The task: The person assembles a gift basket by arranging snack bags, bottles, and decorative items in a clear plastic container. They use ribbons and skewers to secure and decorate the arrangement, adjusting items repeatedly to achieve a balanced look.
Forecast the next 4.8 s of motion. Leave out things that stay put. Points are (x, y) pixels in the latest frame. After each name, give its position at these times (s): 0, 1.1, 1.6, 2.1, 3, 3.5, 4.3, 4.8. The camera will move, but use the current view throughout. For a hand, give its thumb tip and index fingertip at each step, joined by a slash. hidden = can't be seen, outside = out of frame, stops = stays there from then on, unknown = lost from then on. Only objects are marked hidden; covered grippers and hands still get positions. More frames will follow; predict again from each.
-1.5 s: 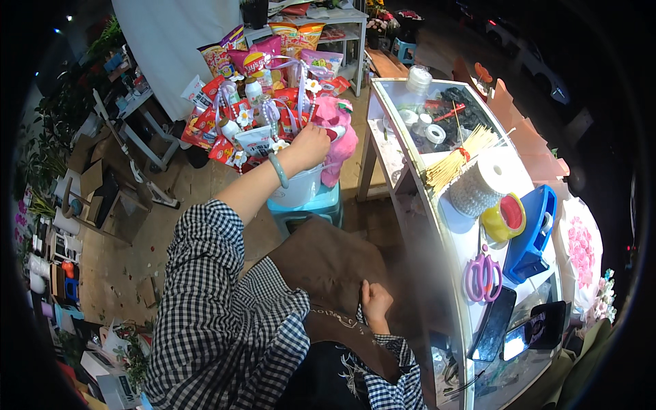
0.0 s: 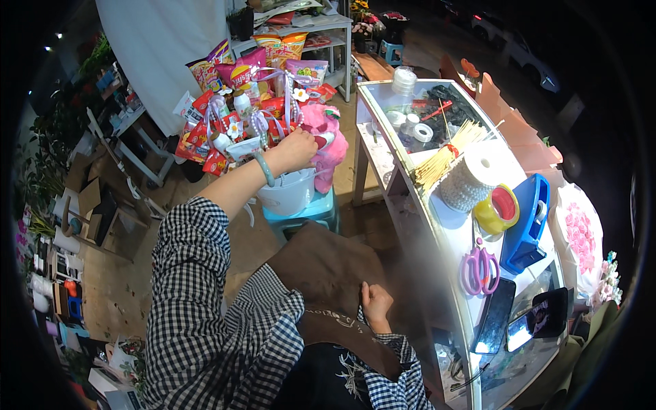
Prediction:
left hand: (312, 166)/(305, 151) (325, 134)/(322, 118) (342, 134)/(339, 121) (340, 128)/(340, 114) (315, 105)/(317, 100) (319, 108)/(315, 105) (322, 101)/(325, 96) (305, 82)/(304, 77)

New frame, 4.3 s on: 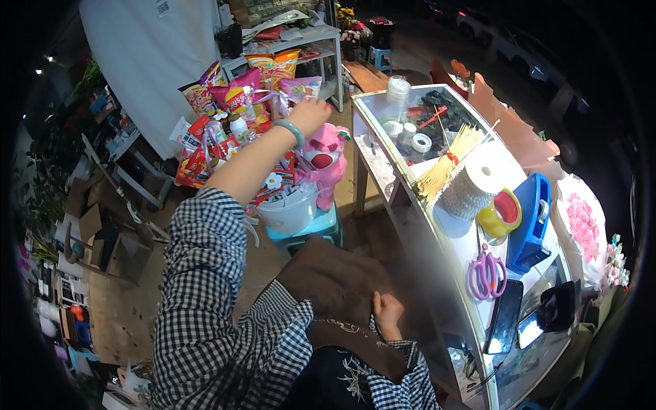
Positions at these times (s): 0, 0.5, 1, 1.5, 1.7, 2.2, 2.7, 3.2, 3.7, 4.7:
lilac ribbon with pearl beads: (280, 105) (288, 123) (290, 121) (284, 110) (282, 107) (280, 104) (280, 103) (285, 111) hidden hidden
left hand: (318, 118)/(321, 112) (301, 100)/(298, 95) (319, 111)/(309, 100) (295, 135)/(284, 128) (292, 134)/(287, 127) (289, 131)/(288, 125) (295, 129)/(286, 126) (310, 158)/(307, 157) (298, 154)/(297, 142) (324, 186)/(323, 187)

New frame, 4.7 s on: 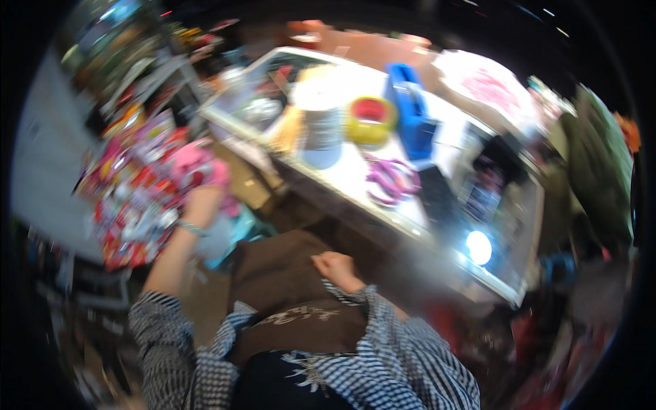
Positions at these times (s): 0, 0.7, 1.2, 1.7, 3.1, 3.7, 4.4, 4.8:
left hand: (215, 197)/(216, 199) (169, 196)/(167, 181) (174, 198)/(170, 189) (173, 198)/(170, 189) (294, 290)/(291, 280) (297, 297)/(286, 299) (305, 301)/(295, 302) (315, 301)/(308, 296)

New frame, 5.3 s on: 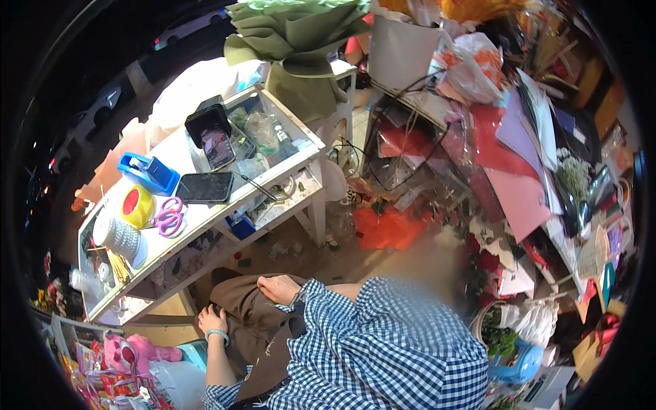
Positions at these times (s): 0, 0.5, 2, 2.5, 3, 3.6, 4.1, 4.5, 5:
left hand: (223, 311)/(211, 306) (217, 314)/(211, 320) (235, 296)/(228, 295) (227, 296)/(221, 295) (226, 301)/(220, 299) (232, 300)/(228, 298) stops
right hand: (262, 289)/(263, 285) (275, 277)/(274, 275) (407, 245)/(409, 247) (444, 267)/(445, 268) (307, 270)/(312, 272) (261, 294)/(255, 275) stops

